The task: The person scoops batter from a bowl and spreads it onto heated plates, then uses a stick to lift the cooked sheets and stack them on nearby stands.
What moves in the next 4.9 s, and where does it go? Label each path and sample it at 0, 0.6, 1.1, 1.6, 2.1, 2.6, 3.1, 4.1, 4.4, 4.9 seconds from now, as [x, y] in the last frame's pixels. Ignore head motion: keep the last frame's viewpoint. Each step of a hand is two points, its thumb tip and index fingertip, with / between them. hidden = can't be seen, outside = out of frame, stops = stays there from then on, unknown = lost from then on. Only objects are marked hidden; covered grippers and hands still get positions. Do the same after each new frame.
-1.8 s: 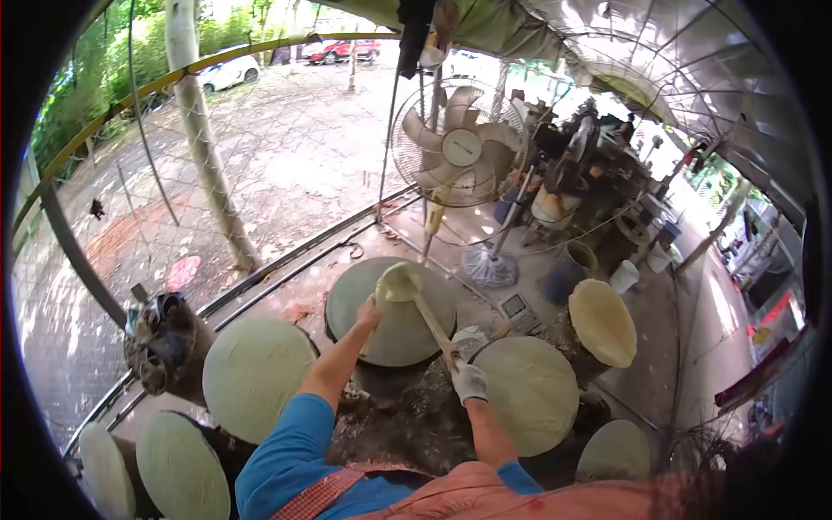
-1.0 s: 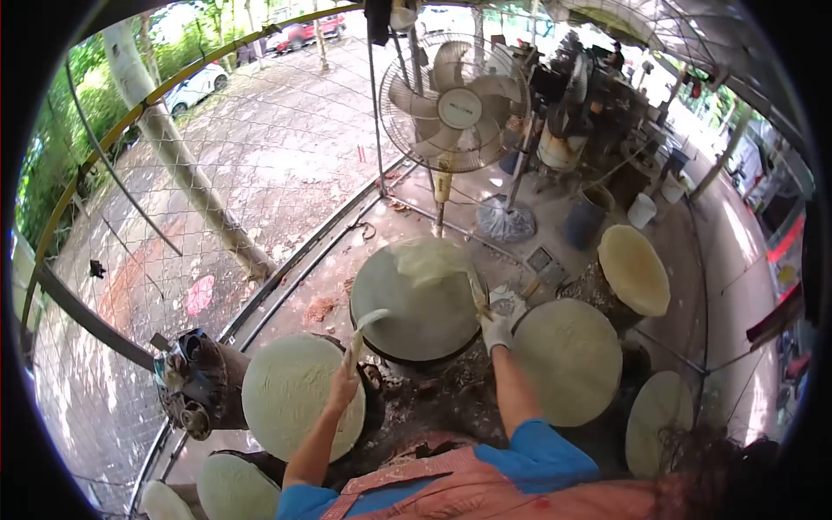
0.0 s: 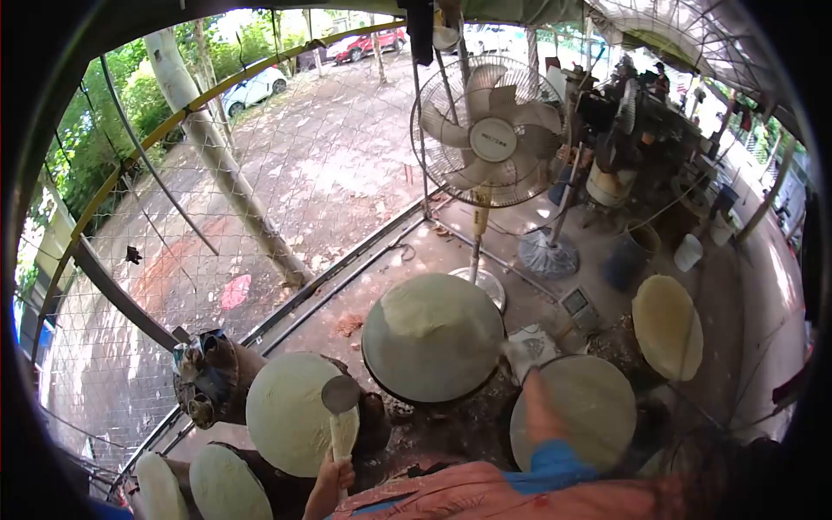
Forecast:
metal ladle with batter-coated handle: [343, 429] [342, 440] [340, 456] [322, 468] [313, 482] [310, 489] [347, 467] [322, 466] [330, 452] [376, 381]
flat wooden spreading stick: [501, 346] [430, 346] [440, 366] [484, 393] [433, 424] [473, 395] [442, 411] [449, 392] [466, 368] [478, 379]
left hand: [349, 458]/[341, 439] [357, 473]/[350, 461] [353, 484]/[347, 472] [334, 496]/[327, 482] [315, 517]/[312, 493] outside/[314, 501] [335, 506]/[338, 489] [321, 490]/[313, 499] [329, 470]/[319, 479] [391, 395]/[384, 398]
right hand: [488, 344]/[484, 344] [473, 355]/[478, 364] [499, 367]/[492, 367] [523, 402]/[530, 403] [441, 456]/[450, 458] [469, 420]/[476, 419] [456, 429]/[463, 424] [461, 411]/[467, 405] [476, 391]/[480, 385] [491, 427]/[497, 427]

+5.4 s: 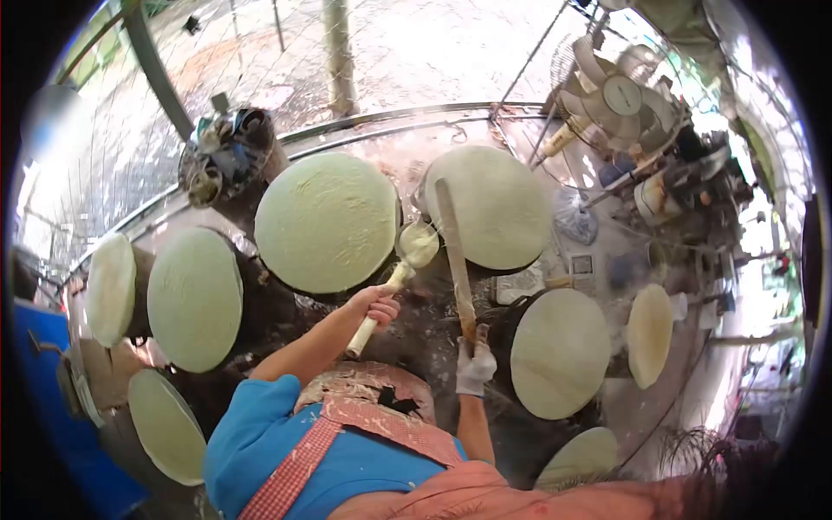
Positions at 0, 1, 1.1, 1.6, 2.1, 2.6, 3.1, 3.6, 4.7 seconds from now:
metal ladle with batter-coated handle: [398, 277] outside outside outside [256, 506] [233, 488] [238, 518] outside outside
flat wooden spreading stick: [458, 266] [244, 449] [239, 468] [216, 490] [149, 373] [122, 247] [98, 364] outside outside
round thin cooked pancake sheet: [166, 426] [166, 426] [166, 426] [166, 428] [93, 377] [111, 291] stops
left hand: [394, 285]/[383, 290] outside outside outside [297, 519]/[292, 515] [250, 500]/[242, 491] outside outside outside
right hand: [464, 342]/[480, 330] [284, 444]/[284, 430] [279, 462]/[267, 448] [204, 457]/[198, 452] [59, 366]/[62, 360] [123, 268]/[126, 266] [121, 356]/[126, 348] [247, 514]/[241, 507] outside

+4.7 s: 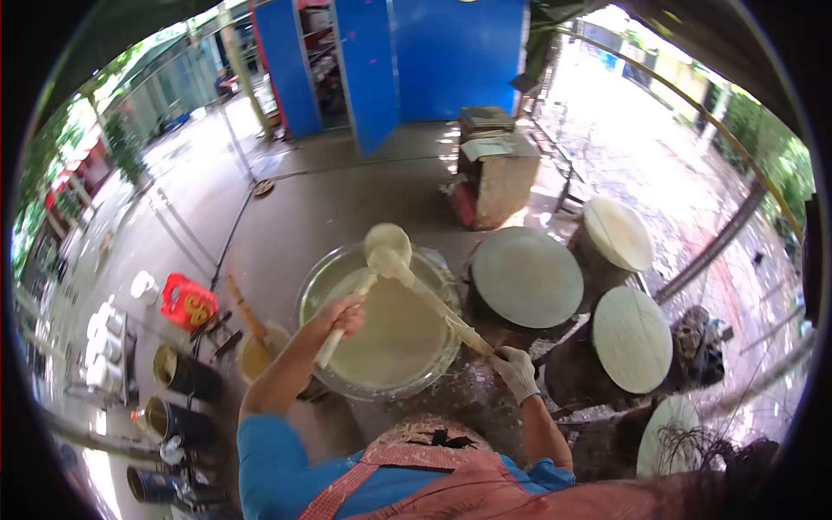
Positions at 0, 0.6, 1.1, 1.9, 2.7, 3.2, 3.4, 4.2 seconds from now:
metal ladle with batter-coated handle: [367, 282] [524, 290] [529, 250] [452, 293] [455, 294] [433, 323] [421, 338] [393, 364]
flat wooden spreading stick: [445, 312] [596, 355] [595, 271] [530, 263] [575, 258] [528, 260] [529, 269] [537, 313]
left hand: [361, 293]/[344, 309] [517, 298]/[507, 305] [516, 269]/[516, 257] [442, 322]/[440, 308] [448, 323]/[445, 298] [445, 348]/[430, 337] [434, 364]/[422, 358] [397, 385]/[399, 386]
right hand: [488, 357]/[491, 357] [601, 403]/[604, 406] [594, 327]/[592, 321] [536, 301]/[536, 300] [582, 281]/[579, 280] [561, 286]/[558, 290] [562, 280]/[558, 280] [587, 328]/[590, 332]

